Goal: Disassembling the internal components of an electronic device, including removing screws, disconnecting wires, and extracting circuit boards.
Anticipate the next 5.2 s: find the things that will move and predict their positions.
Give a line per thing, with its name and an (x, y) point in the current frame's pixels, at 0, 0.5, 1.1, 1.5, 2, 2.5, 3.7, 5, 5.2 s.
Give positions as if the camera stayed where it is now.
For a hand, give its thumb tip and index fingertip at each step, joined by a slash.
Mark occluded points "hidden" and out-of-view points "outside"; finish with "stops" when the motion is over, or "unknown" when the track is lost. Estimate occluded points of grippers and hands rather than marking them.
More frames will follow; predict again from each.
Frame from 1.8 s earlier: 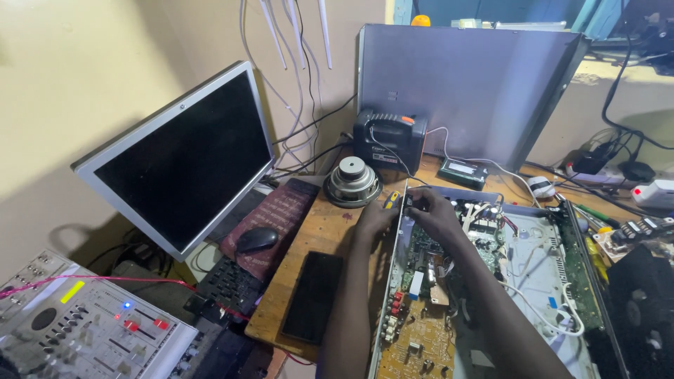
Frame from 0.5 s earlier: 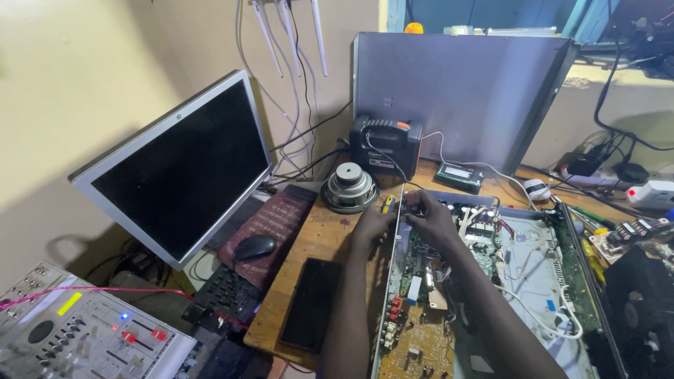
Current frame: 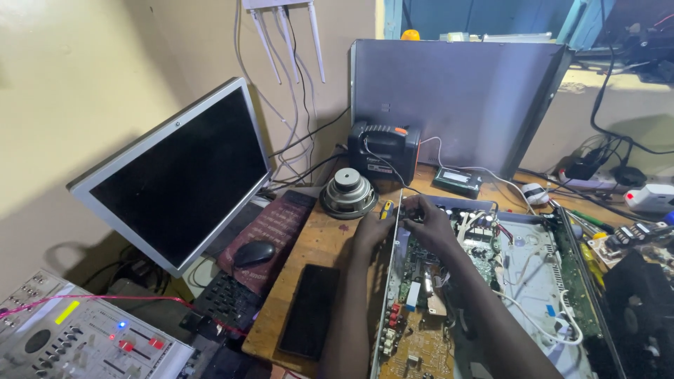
blue and yellow screwdriver: (384, 213) (383, 212) (389, 212) (388, 211) (387, 213) (378, 208) (388, 209) (385, 191) (396, 182)
left hand: (393, 219)/(391, 227) (397, 215)/(392, 223) (396, 224)/(395, 222) (397, 224)/(395, 220) (395, 224)/(394, 222) (388, 217)/(385, 220) (385, 224)/(383, 213) (398, 203)/(395, 199) (419, 188)/(417, 181)
right hand: (403, 223)/(404, 208) (400, 226)/(404, 208) (402, 221)/(410, 201) (402, 223)/(401, 214) (404, 227)/(403, 225) (406, 225)/(403, 221) (416, 212)/(412, 200) (434, 192)/(424, 190) (427, 194)/(425, 189)

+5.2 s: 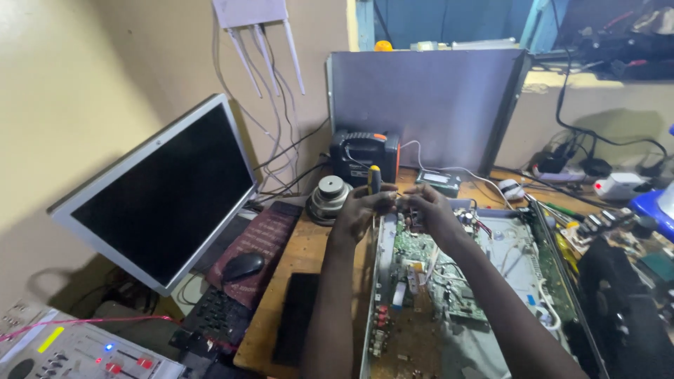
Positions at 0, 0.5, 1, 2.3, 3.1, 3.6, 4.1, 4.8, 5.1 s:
blue and yellow screwdriver: (375, 187) (456, 169) (618, 218) (542, 202) (423, 189) (349, 209) (342, 231) (347, 235) (342, 232)
small black terminal block: (412, 206) (510, 199) outside hidden (530, 241) (416, 190) (339, 182) (341, 192) (334, 189)
left hand: (397, 192)/(395, 186) (483, 180)/(485, 174) (645, 249)/(645, 239) (586, 209)/(582, 204) (435, 165)/(439, 169) (349, 187)/(351, 194) (333, 210)/(337, 216) stops
right hand: (405, 198)/(404, 193) (480, 182)/(487, 174) (650, 251)/(655, 246) outside (516, 261)/(531, 217) (401, 185)/(400, 167) (343, 181)/(348, 174) (349, 189)/(348, 184) (342, 189)/(344, 175)

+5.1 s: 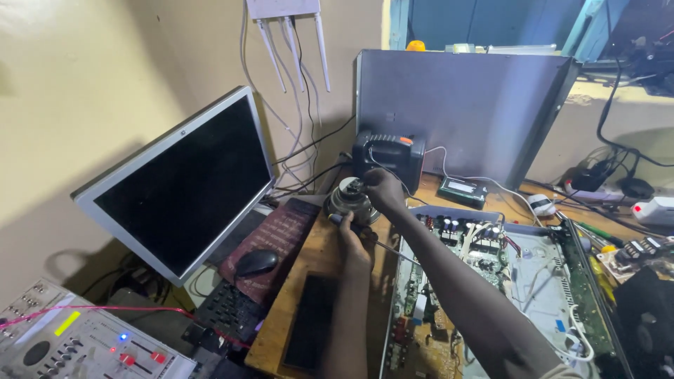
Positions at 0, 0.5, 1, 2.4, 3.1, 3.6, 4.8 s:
blue and yellow screwdriver: (360, 232) (362, 227) (407, 202) (574, 186) (608, 191) (580, 195) outside
green circuit board with wires: (463, 263) (463, 263) (463, 263) (488, 227) (502, 226) (503, 229) outside
left hand: (353, 210)/(355, 217) (354, 205)/(357, 211) (409, 202)/(401, 197) (440, 206)/(429, 193) (486, 244)/(487, 245) (462, 233)/(442, 213) (392, 255)/(392, 224)
right hand: (364, 188)/(365, 174) (370, 192)/(377, 180) (417, 218)/(414, 205) (538, 208)/(548, 203) (553, 214)/(568, 200) (539, 223)/(558, 205) outside

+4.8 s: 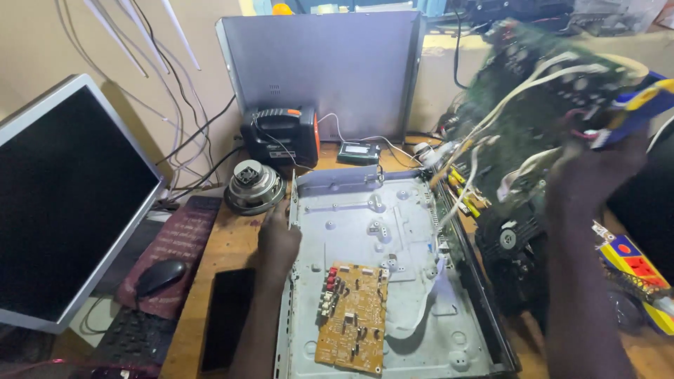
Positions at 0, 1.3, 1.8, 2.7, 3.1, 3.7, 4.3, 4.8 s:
blue and yellow screwdriver: (635, 112) (646, 101) (654, 103) (629, 108) outside (670, 109) outside (625, 86)
green circuit board with wires: (537, 121) (551, 111) (541, 100) (523, 116) (572, 103) (573, 107) (597, 104) (543, 171)
black disc drive mechanism: (513, 253) (513, 253) (513, 253) (513, 253) (513, 253) (500, 258) (554, 268) (535, 277)
white connector cable: (469, 181) (474, 188) (443, 223) (442, 225) (427, 232) (382, 240) stops
left hand: (295, 230)/(290, 199) (473, 217)/(465, 201) (480, 150)/(467, 136) (476, 160)/(464, 158) (424, 188)/(411, 194) (494, 273)/(475, 214) (528, 274)/(547, 210) (490, 262)/(490, 254)
right hand: (575, 114)/(596, 103) (584, 115)/(616, 93) (568, 103)/(607, 102) (566, 107)/(599, 89) (612, 107)/(647, 91) (590, 104)/(631, 91) (629, 104)/(662, 92) (577, 129)/(579, 112)

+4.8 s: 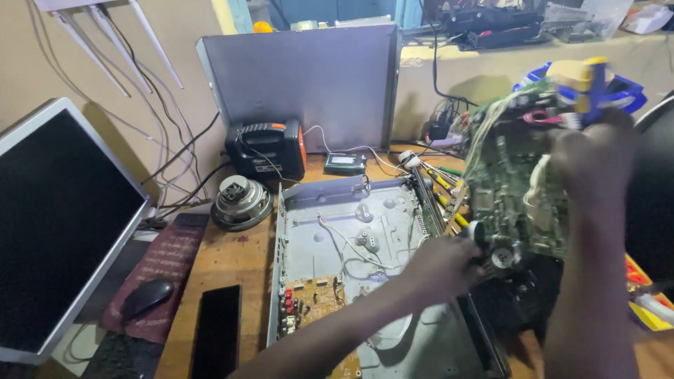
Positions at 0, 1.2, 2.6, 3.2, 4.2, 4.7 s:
blue and yellow screwdriver: (592, 93) (437, 53) (569, 158) (634, 273) (458, 192) (481, 167)
green circuit board with wires: (518, 179) (489, 184) stops
dark metal device cover: (302, 91) (308, 89) (361, 119) (369, 230) (359, 278) (365, 273)
left hand: (477, 268)/(476, 261) (234, 113)/(210, 101) (192, 172)/(193, 179) (228, 293)/(209, 269) (238, 310)/(244, 304) (252, 314)/(252, 297)
right hand: (551, 135)/(552, 119) (417, 71)/(417, 67) (587, 110)/(554, 104) (572, 268)/(562, 225) (467, 211)/(466, 215) (488, 186)/(492, 178)

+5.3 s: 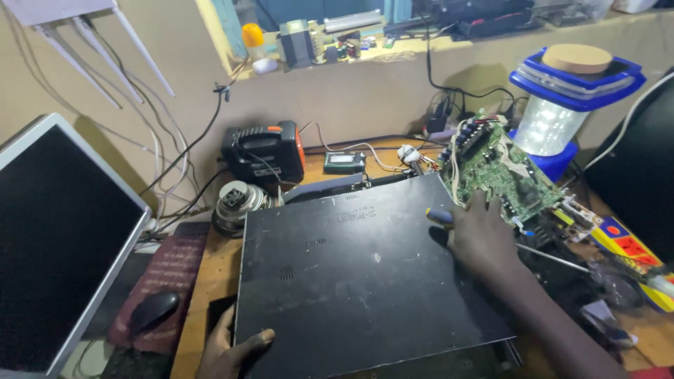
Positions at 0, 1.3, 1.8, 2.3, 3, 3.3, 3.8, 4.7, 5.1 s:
blue and yellow screwdriver: (453, 222) (460, 235) (465, 240) (416, 231) (404, 218) (410, 223) (410, 227) (550, 169) (532, 134)
green circuit board with wires: (498, 174) (498, 174) (498, 174) (498, 174) (498, 174) (498, 174) (498, 174) (501, 175) (485, 166)
dark metal device cover: (363, 279) (365, 275) (359, 278) (345, 283) (338, 271) (335, 258) (340, 263) (359, 268) (359, 268)
black smartphone: (219, 314) (219, 314) (197, 325) (184, 332) (112, 283) (143, 254) (178, 255) stops
left hand: (265, 323)/(255, 295) (273, 312)/(260, 295) (219, 309)/(218, 297) (236, 318)/(181, 318) (168, 241)/(124, 246) (180, 232)/(135, 243) (199, 235)/(171, 238) (399, 256)/(382, 213) (393, 251)/(381, 213)
right hand: (454, 218)/(453, 208) (458, 249)/(454, 230) (474, 260)/(463, 232) (415, 256)/(426, 251) (397, 234)/(402, 225) (382, 232)/(386, 221) (408, 245)/(416, 236) (528, 183)/(544, 189) (511, 150)/(528, 157)

